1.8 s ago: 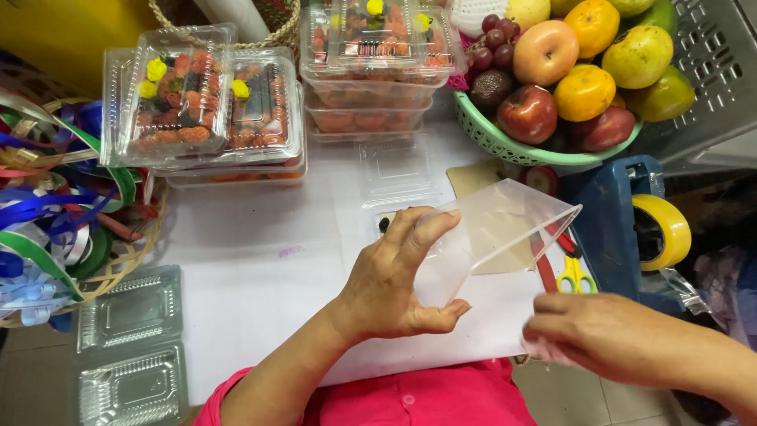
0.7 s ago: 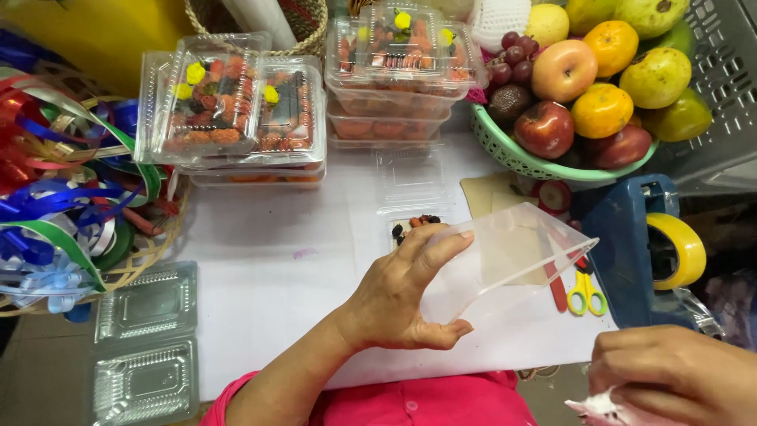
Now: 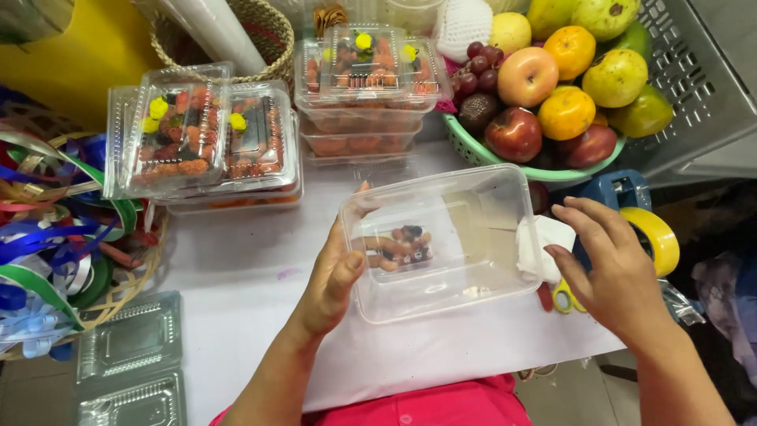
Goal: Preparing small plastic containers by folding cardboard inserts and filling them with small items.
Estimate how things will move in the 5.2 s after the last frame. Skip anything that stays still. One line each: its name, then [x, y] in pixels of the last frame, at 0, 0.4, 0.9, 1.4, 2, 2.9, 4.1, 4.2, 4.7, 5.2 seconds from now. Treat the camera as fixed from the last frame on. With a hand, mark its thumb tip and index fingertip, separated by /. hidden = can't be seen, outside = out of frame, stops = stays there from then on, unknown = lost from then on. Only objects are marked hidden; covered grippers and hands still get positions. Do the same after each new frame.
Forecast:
large clear plastic tub: [440, 243] [454, 258] [687, 247] [750, 212] hidden hidden hidden hidden hidden hidden
small clear clamshell box with nuts and dried fruit: [396, 243] [396, 243] [396, 243] [396, 243] [396, 243] [396, 243] [384, 244] stops
left hand: [361, 254]/[368, 192] [369, 245]/[398, 219] [367, 241]/[368, 222] [357, 233]/[343, 215] [356, 232]/[344, 216] [362, 232]/[349, 214] [367, 240]/[344, 203] [368, 237]/[344, 204] [360, 237]/[342, 200] [363, 243]/[353, 209]
right hand: [550, 250]/[557, 213] [539, 306]/[530, 283] [702, 335]/[698, 317] outside [706, 142]/[711, 130] [726, 219]/[731, 209] [402, 234]/[421, 193] [406, 234]/[421, 195] [403, 234]/[401, 220] [401, 255]/[400, 230]

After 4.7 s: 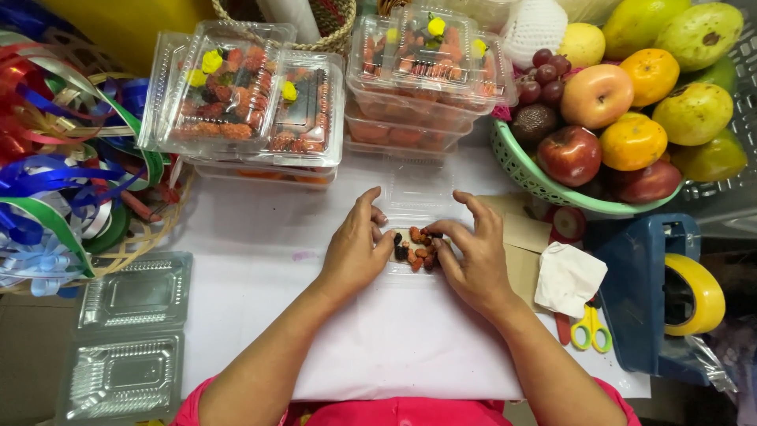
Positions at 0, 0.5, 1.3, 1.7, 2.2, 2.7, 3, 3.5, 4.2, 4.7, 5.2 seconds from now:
small clear clamshell box with nuts and dried fruit: [416, 248] [420, 248] [416, 246] [417, 247] [418, 248] [413, 254] [416, 252] [418, 256] [413, 245] [413, 229] [415, 226]
left hand: [388, 234]/[376, 192] [390, 241]/[386, 204] [404, 256]/[406, 233] [404, 254]/[405, 236] [406, 258]/[408, 240] [394, 226]/[374, 188] [358, 203]/[376, 180] [410, 262]/[409, 243] [411, 273]/[416, 215] [414, 266]/[417, 212] [418, 260]/[415, 207]
right hand: [434, 239]/[435, 225] [428, 261]/[431, 234] [423, 265]/[424, 233] [432, 253]/[424, 233] [431, 258]/[431, 237] [438, 247]/[435, 240] [459, 248]/[462, 252] [472, 251]/[473, 246] [419, 285]/[424, 223] [427, 261]/[439, 206] [443, 236]/[445, 212]

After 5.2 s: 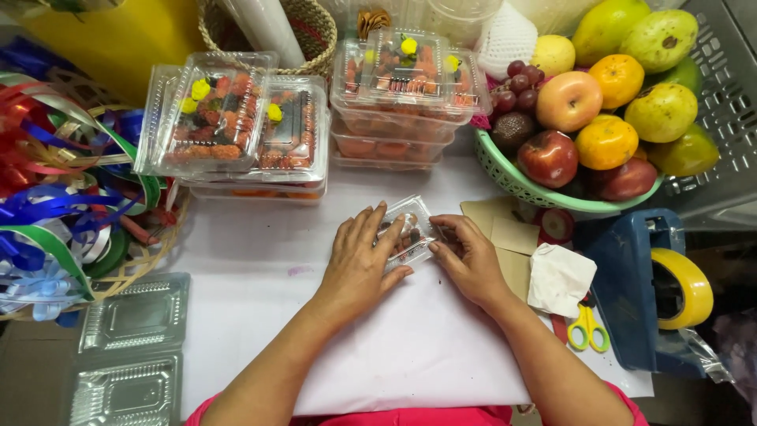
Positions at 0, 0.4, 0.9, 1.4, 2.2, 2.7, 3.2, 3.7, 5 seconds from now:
right hand: [432, 244]/[433, 220] [436, 239]/[434, 221] [434, 241]/[431, 222] [425, 248]/[419, 229] [441, 304]/[432, 288] [444, 281]/[430, 293] [435, 258]/[430, 245] [432, 252]/[427, 238] [703, 317]/[696, 313]

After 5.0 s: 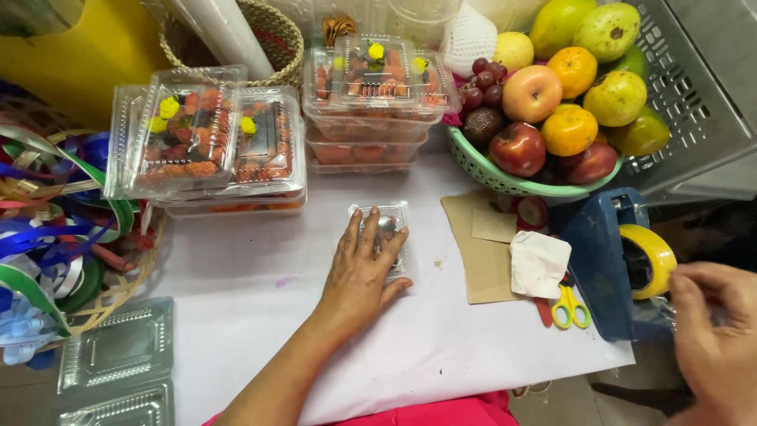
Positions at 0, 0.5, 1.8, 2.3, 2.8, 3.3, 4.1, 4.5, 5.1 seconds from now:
piece of clear tape: [662, 310] [663, 306] [686, 309] [679, 315] [681, 311] [680, 308] [678, 312] stops
right hand: [673, 280]/[667, 276] [683, 308]/[684, 305] [708, 329]/[719, 340] [692, 330]/[700, 328] [686, 328]/[685, 335] [691, 329]/[704, 321] [683, 333]/[695, 320] [681, 331]/[701, 314] [686, 331]/[708, 314]

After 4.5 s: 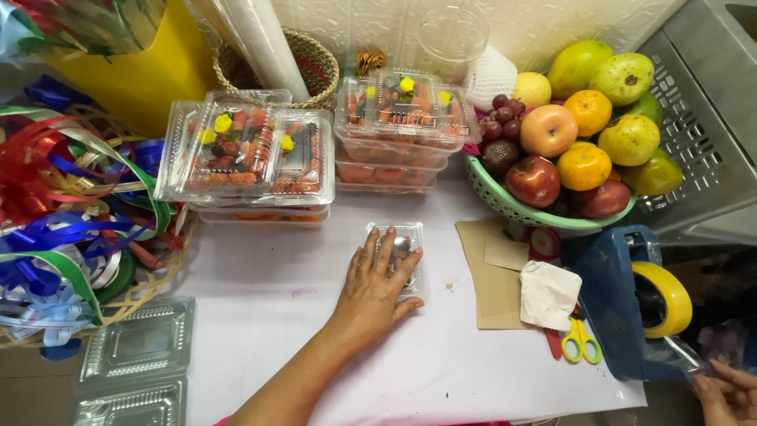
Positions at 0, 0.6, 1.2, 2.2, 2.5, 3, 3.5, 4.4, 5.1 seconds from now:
piece of clear tape: [686, 356] [686, 357] [687, 356] [721, 360] [504, 287] [419, 255] [420, 251] [415, 253] [412, 254]
left hand: [421, 303]/[419, 251] [420, 304]/[419, 251] [420, 303]/[418, 250] [419, 297]/[417, 252] [418, 300]/[417, 250] [414, 296]/[406, 245] [411, 285]/[406, 239] stops
right hand: [691, 375]/[712, 360] [695, 375]/[717, 359] [697, 377]/[715, 362] [748, 354]/[750, 342] [528, 294]/[516, 289] [424, 258]/[422, 258] [431, 248]/[429, 236] [418, 253]/[419, 241] [416, 255]/[417, 242]

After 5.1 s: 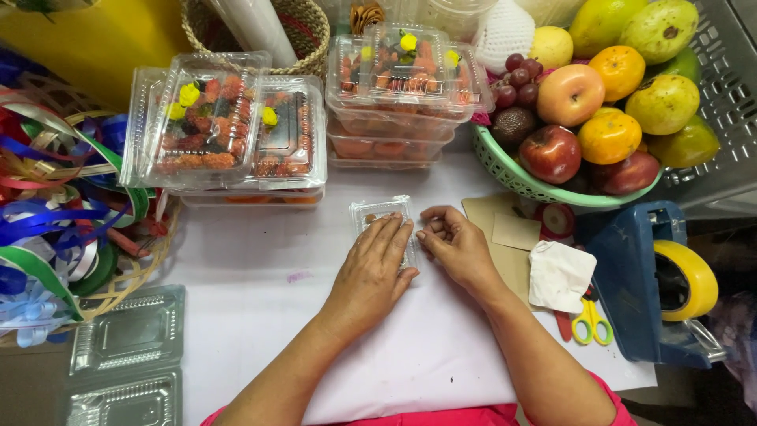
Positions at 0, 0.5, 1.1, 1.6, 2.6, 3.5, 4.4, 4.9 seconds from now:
left hand: [415, 268]/[410, 221] [415, 268]/[411, 220] [414, 269]/[410, 224] [417, 273]/[416, 227] [417, 268]/[407, 212] [392, 257]/[399, 222] stops
right hand: [420, 235]/[420, 222] [420, 235]/[424, 233] [415, 236]/[414, 239] [418, 232]/[418, 242] [431, 237]/[424, 244] [564, 310]/[553, 298] [708, 334]/[700, 331] [706, 337]/[708, 339]

